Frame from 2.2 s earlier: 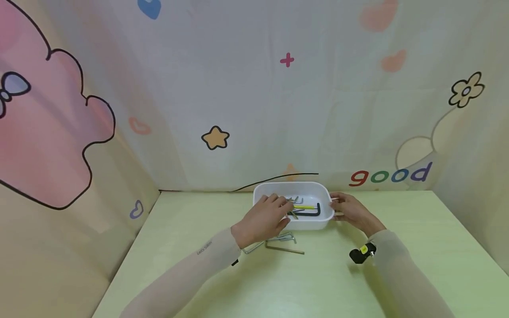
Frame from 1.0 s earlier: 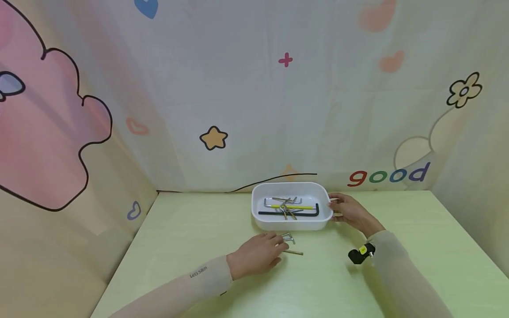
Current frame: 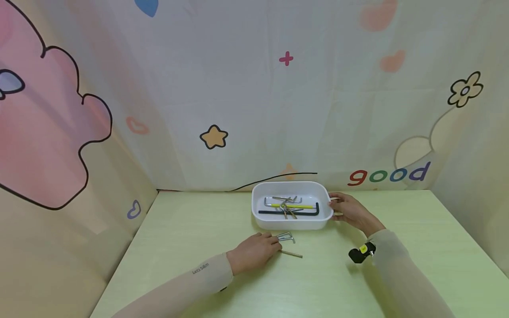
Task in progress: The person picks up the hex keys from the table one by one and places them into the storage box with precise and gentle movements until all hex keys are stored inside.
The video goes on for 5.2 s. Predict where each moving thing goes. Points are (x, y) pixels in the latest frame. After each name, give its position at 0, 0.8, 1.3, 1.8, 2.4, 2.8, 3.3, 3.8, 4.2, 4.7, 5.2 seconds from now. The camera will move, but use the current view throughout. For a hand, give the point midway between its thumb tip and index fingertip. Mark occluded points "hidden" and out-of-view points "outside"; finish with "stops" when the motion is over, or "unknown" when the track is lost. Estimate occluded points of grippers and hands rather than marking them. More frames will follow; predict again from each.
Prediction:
long brass-colored hex key: (285, 253) (283, 260) (282, 261) (283, 260) (283, 259) (282, 251) (280, 237) (280, 221) (279, 207) (280, 197) (280, 190)
left hand: (278, 245) (274, 245) (274, 246) (275, 246) (273, 244) (270, 239) (268, 227) (266, 213) (267, 202) (270, 196) (271, 191)

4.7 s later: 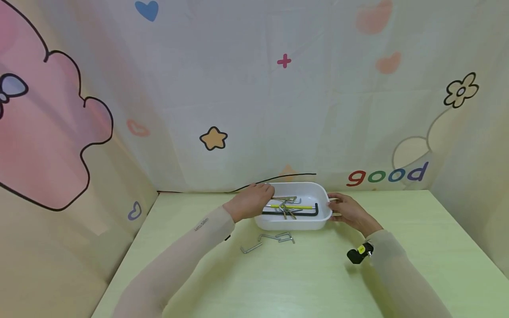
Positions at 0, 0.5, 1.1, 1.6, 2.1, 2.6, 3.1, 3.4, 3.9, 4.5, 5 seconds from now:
left hand: (269, 197) (271, 192) (275, 194) (276, 195) (279, 191) (278, 191) (276, 195) (274, 199) (274, 205) (267, 211) (261, 228)

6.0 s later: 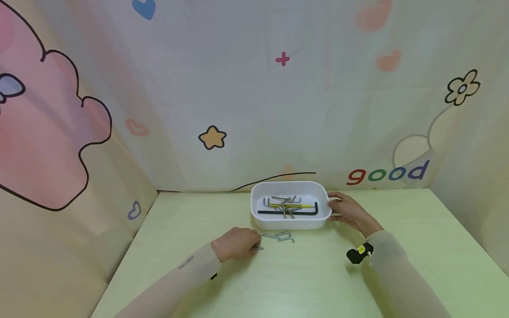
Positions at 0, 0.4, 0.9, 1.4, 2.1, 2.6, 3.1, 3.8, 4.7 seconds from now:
medium silver hex key: (256, 248) (256, 249) (256, 248) (257, 242) (261, 229) (265, 218) (271, 204) (274, 188) (276, 183)
left hand: (257, 243) (257, 244) (256, 241) (256, 237) (257, 224) (262, 213) (266, 200) (273, 188) (275, 184)

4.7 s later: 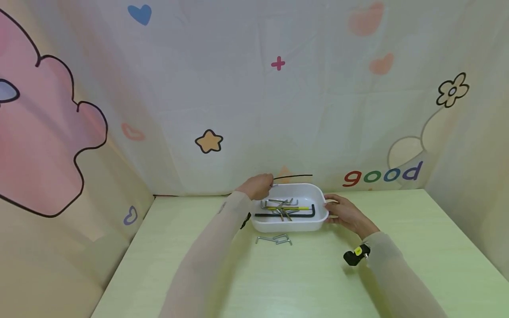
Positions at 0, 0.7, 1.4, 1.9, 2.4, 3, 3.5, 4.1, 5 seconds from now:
medium silver hex key: (273, 185) (273, 202) (273, 202) (273, 202) (273, 202) (273, 202) (273, 202) (273, 202) hidden
left hand: (272, 187) (278, 188) (279, 196) (278, 208) (276, 220) (278, 234) (281, 243) stops

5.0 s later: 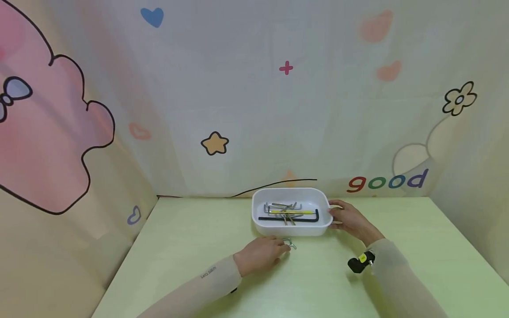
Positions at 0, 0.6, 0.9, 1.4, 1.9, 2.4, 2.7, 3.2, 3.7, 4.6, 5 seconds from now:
small silver hex key: (291, 245) (291, 245) (291, 244) (291, 246) (290, 252) (288, 255) (287, 255) (286, 254) (284, 252) (283, 247) (284, 237)
left hand: (285, 248) (286, 243) (286, 242) (286, 242) (288, 244) (287, 245) (285, 244) (283, 242) (281, 242) (279, 238) (279, 230)

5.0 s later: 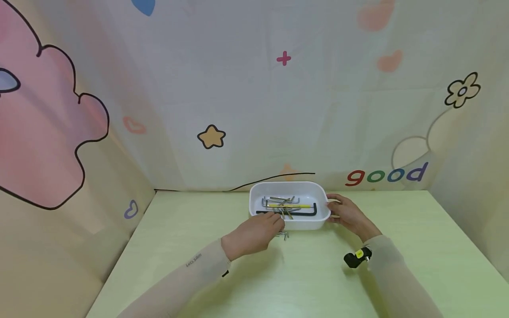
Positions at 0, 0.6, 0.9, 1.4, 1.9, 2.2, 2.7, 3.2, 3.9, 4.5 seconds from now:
small silver hex key: (281, 231) (279, 212) (277, 205) (275, 192) (278, 187) (276, 183) (274, 185) (275, 193) hidden hidden
left hand: (276, 224) (277, 207) (274, 201) (272, 191) (276, 187) (274, 184) (272, 185) (274, 187) (277, 186) (280, 188)

